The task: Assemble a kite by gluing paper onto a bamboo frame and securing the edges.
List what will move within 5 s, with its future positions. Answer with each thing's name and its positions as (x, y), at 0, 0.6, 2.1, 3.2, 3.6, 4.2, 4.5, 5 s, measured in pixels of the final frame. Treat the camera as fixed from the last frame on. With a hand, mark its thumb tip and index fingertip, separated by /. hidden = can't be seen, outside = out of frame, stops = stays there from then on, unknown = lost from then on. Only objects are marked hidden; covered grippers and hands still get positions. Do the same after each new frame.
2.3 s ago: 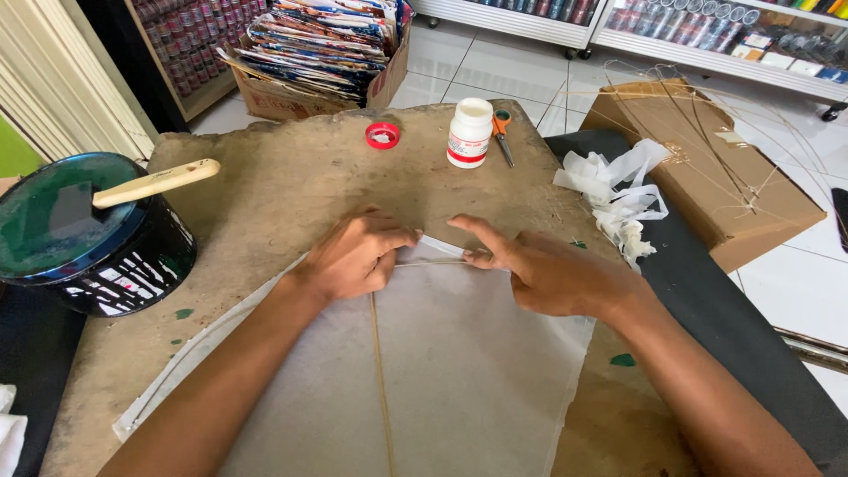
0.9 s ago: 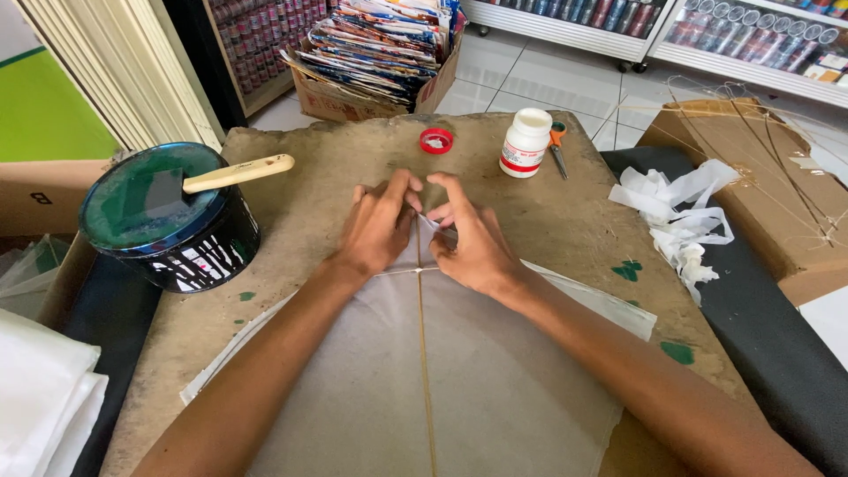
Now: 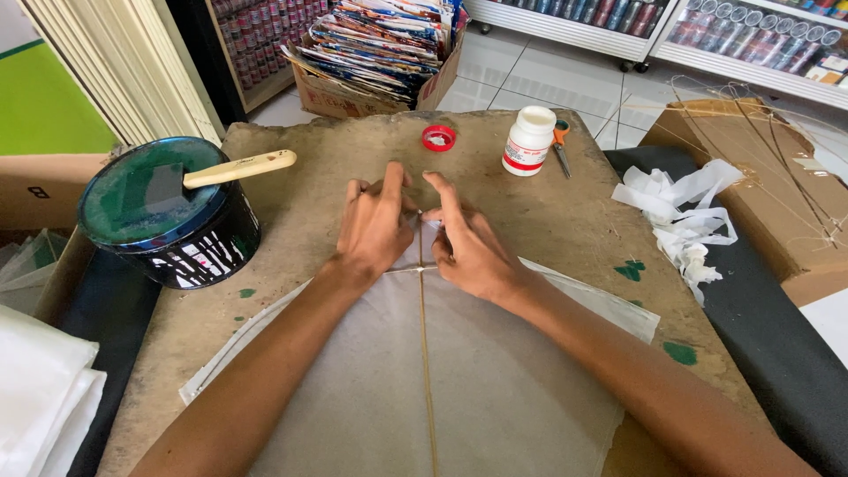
left hand: (397, 218)/(410, 189) (395, 217)/(407, 186) (401, 223)/(415, 192) (403, 219)/(424, 196) (412, 219)/(412, 192) (396, 210)/(400, 192) (390, 212)/(398, 199) (422, 210)/(424, 187)
right hand: (438, 243)/(426, 175) (439, 244)/(427, 172) (462, 236)/(444, 164) (523, 251)/(498, 178) (537, 262)/(526, 206) (517, 263)/(507, 206) (518, 268)/(508, 206) (531, 270)/(520, 207)

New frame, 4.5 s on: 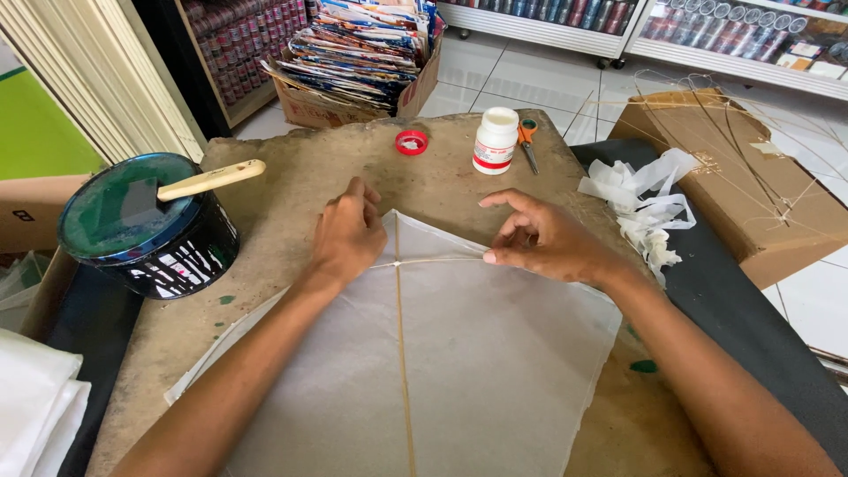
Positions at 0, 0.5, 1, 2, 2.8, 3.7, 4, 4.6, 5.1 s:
white paper kite with bamboo frame: (404, 368) (410, 363) (418, 357) (426, 334) (426, 328) (433, 341) (441, 332) (432, 335) (441, 325)
left hand: (367, 216)/(375, 203) (398, 213)/(399, 190) (428, 210)/(418, 174) (453, 225)/(463, 218) (476, 256)/(511, 269) (528, 314)/(565, 336) (530, 312)/(575, 334) (527, 322)/(564, 345) (486, 224)/(500, 216)
right hand: (490, 263)/(480, 204) (501, 264)/(490, 204) (491, 252)/(484, 189) (488, 218)/(514, 163) (532, 221)/(544, 178) (520, 232)/(519, 195) (520, 238)/(520, 195) (525, 245)/(520, 202) (529, 245)/(530, 203)

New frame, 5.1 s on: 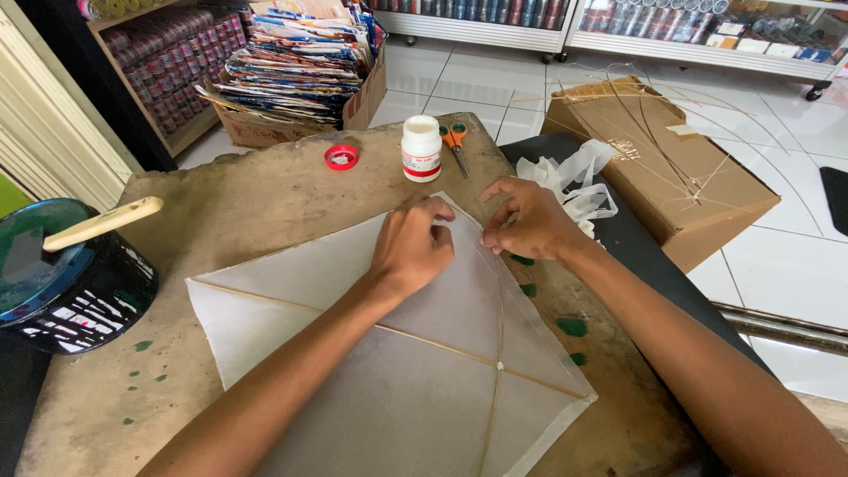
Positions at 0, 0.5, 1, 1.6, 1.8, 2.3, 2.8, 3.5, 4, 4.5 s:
left hand: (437, 230)/(450, 221) (437, 229)/(454, 215) (445, 233)/(461, 217) (442, 235)/(462, 217) (441, 236)/(460, 218) (440, 236)/(459, 213) (444, 238)/(463, 220) (447, 240)/(462, 221) (421, 231)/(428, 187) (421, 224)/(401, 177)
right hand: (482, 246)/(479, 205) (482, 245)/(478, 207) (489, 247)/(480, 207) (494, 236)/(486, 199) (492, 236)/(486, 200) (487, 233)/(482, 198) (493, 240)/(481, 204) (486, 251)/(475, 214) (434, 169)/(444, 132) (418, 178)/(417, 143)

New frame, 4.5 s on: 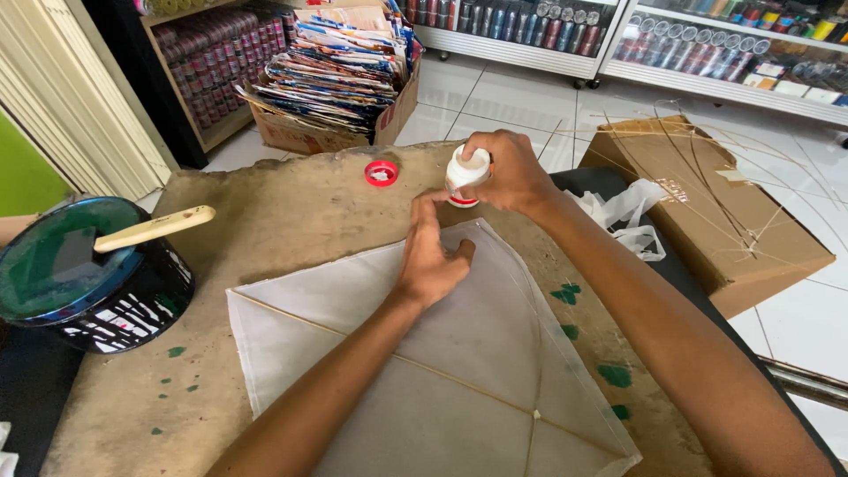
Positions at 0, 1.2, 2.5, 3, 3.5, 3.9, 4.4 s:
left hand: (465, 245)/(450, 195) (475, 255)/(457, 189) (476, 252)/(474, 225) stops
right hand: (463, 197)/(466, 162) (458, 197)/(468, 166) (507, 227)/(488, 215) (506, 228)/(485, 218) (507, 226)/(484, 219) (514, 229)/(491, 228) (541, 251)/(514, 246)

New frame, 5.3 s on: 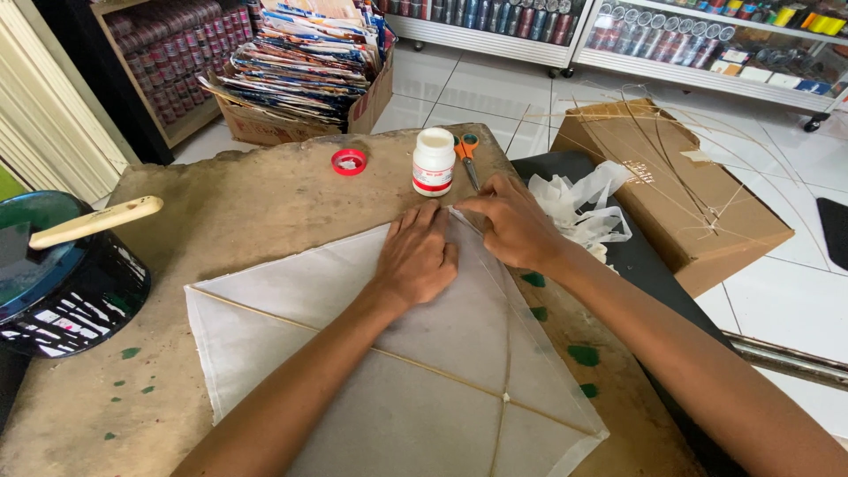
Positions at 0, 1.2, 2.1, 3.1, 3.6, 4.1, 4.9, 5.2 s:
left hand: (448, 245)/(447, 213) (448, 246)/(446, 215) (447, 247)/(446, 215) (447, 246)/(448, 229) (444, 247)/(447, 233) (449, 248)/(453, 232) (453, 258)/(484, 246) (454, 259)/(487, 251)
right hand: (487, 223)/(459, 211) (509, 246)/(483, 240) (528, 267)/(492, 256) (422, 175)/(426, 148) (417, 174)/(428, 147) (439, 186)/(441, 140) (535, 263)/(503, 252) (533, 264)/(500, 257)

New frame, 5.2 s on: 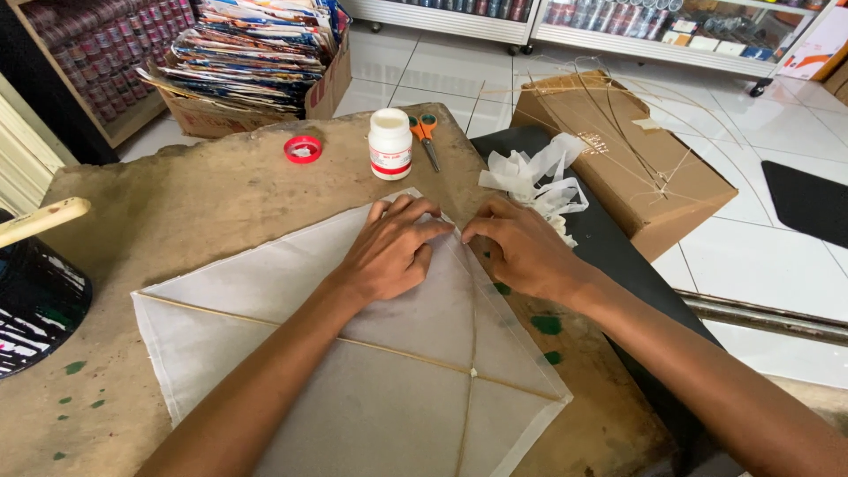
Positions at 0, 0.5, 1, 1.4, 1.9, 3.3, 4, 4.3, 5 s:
left hand: (416, 245)/(449, 235) (419, 246)/(449, 237) (420, 246)/(450, 235) (422, 246)/(450, 235) (422, 245)/(446, 238) (423, 250)/(443, 241) (431, 248)/(453, 238) (432, 250)/(454, 244) (434, 253)/(460, 253)
right hand: (496, 245)/(463, 240) (494, 252)/(467, 245) (501, 252)/(470, 247) (496, 260)/(474, 265) (452, 183)/(441, 168) (376, 170)/(384, 140) (454, 184)/(442, 152) (510, 266)/(493, 250) (518, 266)/(479, 260)

